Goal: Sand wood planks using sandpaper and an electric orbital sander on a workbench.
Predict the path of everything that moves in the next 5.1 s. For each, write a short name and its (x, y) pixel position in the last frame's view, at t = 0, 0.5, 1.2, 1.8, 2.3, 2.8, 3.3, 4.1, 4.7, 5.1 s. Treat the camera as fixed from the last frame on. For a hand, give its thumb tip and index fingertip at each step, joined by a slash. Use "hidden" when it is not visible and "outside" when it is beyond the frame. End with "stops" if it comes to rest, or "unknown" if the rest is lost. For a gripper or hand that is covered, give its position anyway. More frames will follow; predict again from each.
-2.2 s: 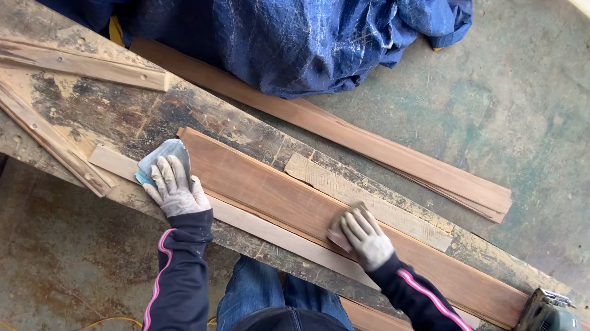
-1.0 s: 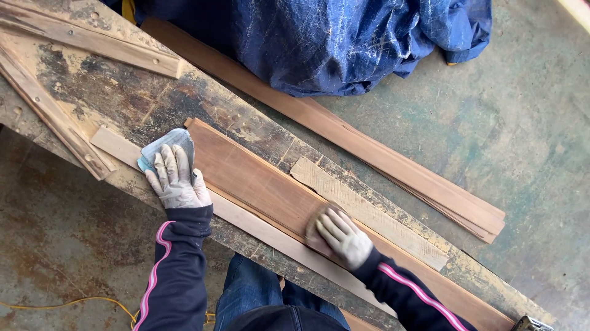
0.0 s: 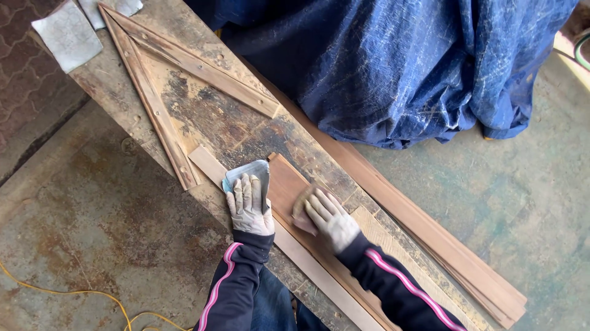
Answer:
blue-grey sanding pad: (247, 179) (244, 178) (245, 175) (243, 172) (246, 175) (247, 176) (229, 171) (226, 168) stops
folded brown sandpaper: (308, 209) (287, 183) (284, 178) (361, 262) (289, 171) (292, 193) (312, 210) (269, 146) (261, 154) (272, 173)
left hand: (269, 199)/(252, 176) (268, 198)/(247, 174) (268, 197)/(250, 172) (268, 197)/(250, 171) (268, 198)/(251, 175) (271, 200)/(253, 175) (252, 197)/(232, 166) (248, 192)/(229, 165) stops
right hand: (322, 223)/(309, 200) (299, 196)/(287, 174) (292, 191)/(283, 171) (359, 275)/(364, 256) (281, 180)/(285, 176) (289, 199)/(295, 195) (304, 214)/(304, 205) (262, 153)/(268, 149) (252, 162)/(257, 155) (265, 181)/(270, 173)

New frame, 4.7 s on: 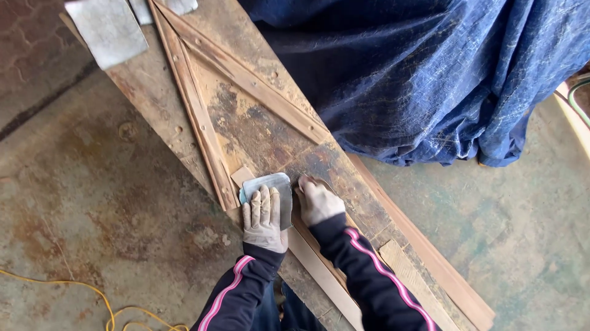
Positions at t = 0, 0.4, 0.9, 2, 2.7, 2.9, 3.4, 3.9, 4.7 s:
folded brown sandpaper: (308, 182) (315, 202) (317, 200) (379, 298) outside (360, 280) (409, 326) (361, 259) (424, 315)
right hand: (298, 190)/(303, 181) (308, 210)/(313, 201) (311, 207)/(314, 198) (369, 302)/(371, 291) outside/(402, 327) (351, 287)/(353, 277) (399, 329)/(402, 319) (351, 265)/(349, 253) (413, 316)/(415, 306)

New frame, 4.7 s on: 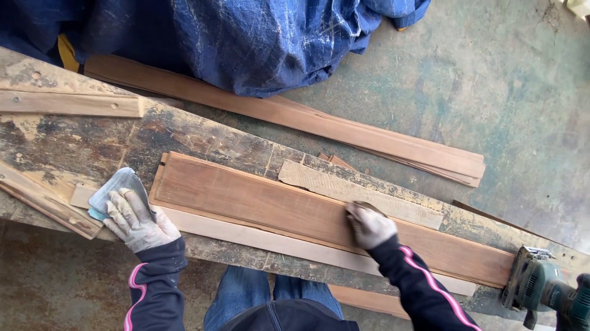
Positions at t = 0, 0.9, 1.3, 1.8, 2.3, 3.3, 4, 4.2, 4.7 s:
blue-grey sanding pad: (119, 192) (118, 200) (109, 232) (121, 239) (101, 238) (170, 184) (226, 189) (226, 190) (225, 194)
folded brown sandpaper: (360, 209) (175, 194) (199, 208) (201, 203) (223, 204) (219, 172) (337, 211) (326, 214) (305, 198)
left hand: (159, 204)/(122, 188) (158, 209)/(120, 197) (127, 242)/(99, 230) (127, 255)/(122, 233) (106, 258)/(101, 233) (204, 201)/(167, 178) (259, 200)/(232, 180) (259, 200)/(233, 183) (258, 203)/(231, 189)
right hand: (350, 216)/(348, 206) (178, 206)/(177, 195) (190, 215)/(186, 203) (194, 213)/(193, 201) (219, 214)/(214, 202) (216, 184)/(223, 179) (336, 222)/(334, 212) (324, 224)/(319, 212) (302, 210)/(298, 202)

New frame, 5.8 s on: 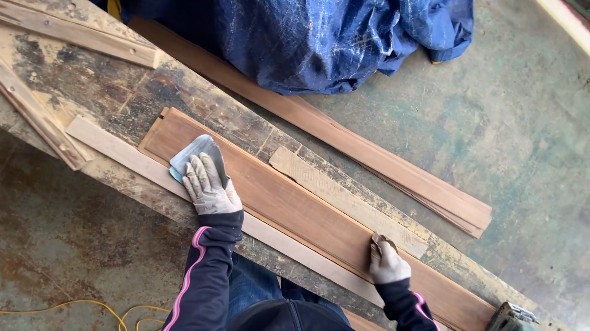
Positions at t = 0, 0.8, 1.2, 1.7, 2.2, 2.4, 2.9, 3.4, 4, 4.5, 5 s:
blue-grey sanding pad: (197, 159) (200, 160) (202, 153) (191, 150) (187, 149) (186, 149) (183, 147) (185, 148) (245, 183) (228, 190) (240, 196)
folded brown sandpaper: (383, 242) (389, 249) (297, 219) (247, 187) (336, 230) (257, 195) (272, 194) (367, 235) (431, 278) (434, 285) (441, 294)
left hand: (233, 178)/(202, 155) (231, 179)/(203, 156) (226, 178)/(207, 150) (213, 181)/(196, 148) (209, 183)/(193, 148) (208, 181)/(192, 147) (207, 182)/(191, 146) (206, 182)/(192, 147) (266, 211)/(256, 182) (257, 215)/(246, 190) (255, 217)/(248, 193)
right hand: (369, 241)/(371, 231) (383, 247)/(388, 244) (282, 225)/(287, 217) (244, 191)/(246, 189) (329, 229)/(333, 222) (249, 197)/(255, 194) (260, 195)/(267, 185) (362, 230)/(364, 234) (426, 273)/(429, 278) (426, 283)/(429, 292) (430, 296)/(445, 290)

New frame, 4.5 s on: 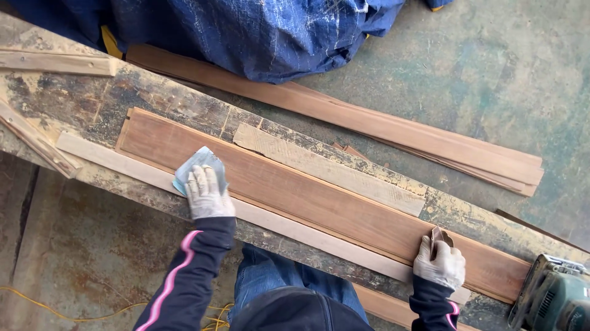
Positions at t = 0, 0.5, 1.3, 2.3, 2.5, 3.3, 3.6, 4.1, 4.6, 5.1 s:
blue-grey sanding pad: (199, 170) (214, 176) (197, 166) (198, 168) (198, 171) (356, 250) (300, 203) outside outside hidden
folded brown sandpaper: (438, 238) (442, 243) (352, 221) (288, 194) (327, 219) (442, 257) (330, 249) (30, 173) hidden hidden
left hand: (235, 191)/(215, 167) (235, 195)/(221, 171) (230, 181)/(203, 160) (231, 181)/(201, 161) (230, 183)/(201, 164) (360, 270)/(365, 261) (299, 229)/(301, 203) (5, 210)/outside outside (115, 47)/(115, 10)
right hand: (427, 237)/(434, 247) (430, 249)/(445, 238) (350, 236)/(339, 215) (296, 210)/(276, 190) (328, 232)/(314, 214) (433, 269)/(433, 260) (333, 259)/(330, 250) (31, 203)/(22, 194) (139, 161)/(130, 139) (348, 282)/(357, 289)

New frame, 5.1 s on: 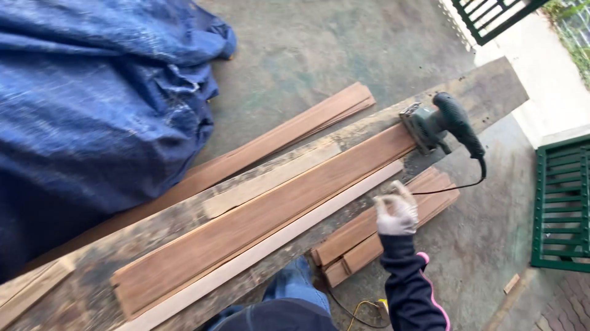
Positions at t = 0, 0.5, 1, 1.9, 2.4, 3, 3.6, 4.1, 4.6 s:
green electric orbital sander: (436, 123) (440, 123) (438, 132) (382, 163) (373, 164) (367, 170) (357, 176) (360, 177) (345, 182)
right hand: (378, 200)/(385, 197) (457, 131)/(463, 131) (455, 149)/(458, 146) (416, 156)/(410, 151) (405, 161)/(400, 154) (400, 165)/(394, 159) (390, 169)/(384, 163) (390, 173)/(387, 166) (375, 178)/(372, 171)

